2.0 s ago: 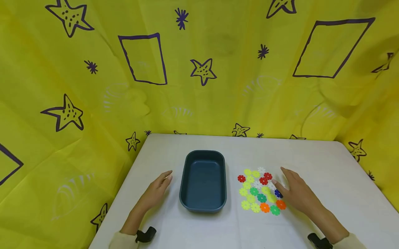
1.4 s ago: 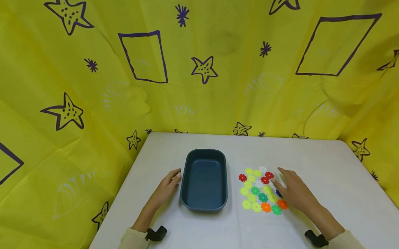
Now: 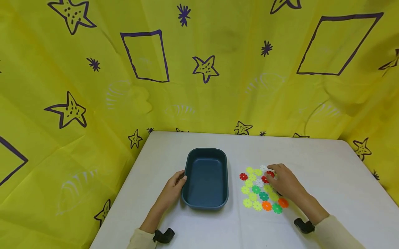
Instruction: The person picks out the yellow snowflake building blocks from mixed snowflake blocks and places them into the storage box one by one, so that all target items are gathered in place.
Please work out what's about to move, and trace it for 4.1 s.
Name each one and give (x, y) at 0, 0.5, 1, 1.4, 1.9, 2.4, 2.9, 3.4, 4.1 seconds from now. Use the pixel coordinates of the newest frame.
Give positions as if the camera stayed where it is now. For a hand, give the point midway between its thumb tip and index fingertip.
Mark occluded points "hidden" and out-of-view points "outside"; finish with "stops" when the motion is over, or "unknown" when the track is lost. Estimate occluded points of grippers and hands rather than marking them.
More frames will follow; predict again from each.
yellow snowflake block: (258, 172) (258, 172) (258, 172) (258, 172) (258, 172) (257, 170) (257, 170) (257, 171) (228, 164)
right hand: (270, 174) (268, 173) (266, 172) (262, 172) (259, 172) (258, 173) (259, 173) (262, 172) (233, 165)

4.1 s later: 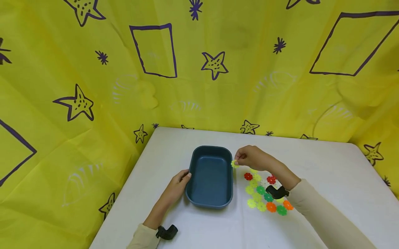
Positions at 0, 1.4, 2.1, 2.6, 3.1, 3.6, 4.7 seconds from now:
yellow snowflake block: (234, 164) (199, 186) (197, 193) stops
right hand: (239, 165) (202, 186) (202, 192) (201, 193) (202, 192) (209, 172) (256, 165)

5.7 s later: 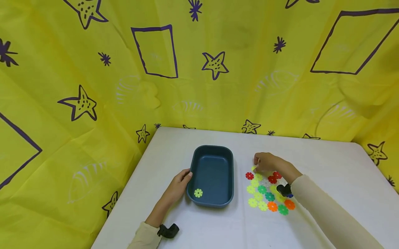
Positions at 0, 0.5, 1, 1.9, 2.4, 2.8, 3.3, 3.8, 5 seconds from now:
yellow snowflake block: (255, 168) (255, 168) (255, 167) (256, 167) (256, 168) (256, 168) (251, 163) (240, 153) (209, 169)
right hand: (258, 169) (258, 171) (258, 170) (259, 169) (261, 169) (261, 169) (255, 163) (243, 153) (211, 169)

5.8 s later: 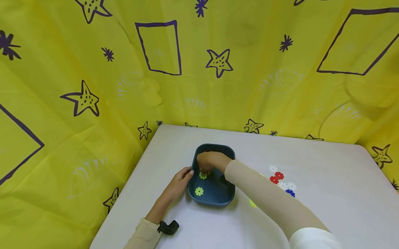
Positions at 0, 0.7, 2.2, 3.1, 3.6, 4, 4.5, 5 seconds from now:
yellow snowflake block: (203, 175) (200, 180) stops
right hand: (206, 175) (205, 180) (207, 169) (260, 164) (264, 174) stops

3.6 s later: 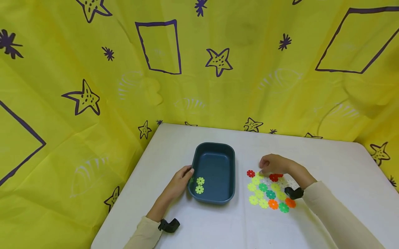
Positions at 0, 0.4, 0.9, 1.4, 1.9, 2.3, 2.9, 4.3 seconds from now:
yellow snowflake block: (259, 176) (259, 175) (259, 175) (259, 174) (261, 175) (261, 174) (261, 174) (255, 160)
right hand: (264, 172) (263, 173) (263, 174) (263, 175) (263, 174) (264, 176) (264, 177) (259, 161)

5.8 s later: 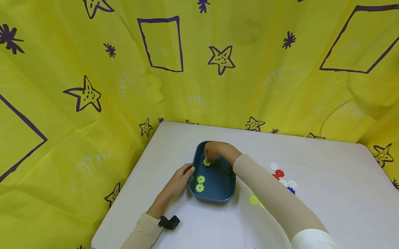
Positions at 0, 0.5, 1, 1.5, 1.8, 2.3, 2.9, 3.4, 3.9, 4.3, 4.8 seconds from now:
yellow snowflake block: (207, 162) (205, 168) (202, 170) stops
right hand: (210, 162) (208, 168) (206, 170) (206, 170) (205, 167) (228, 158) (269, 174) (263, 181) (262, 180) (264, 180) (264, 177)

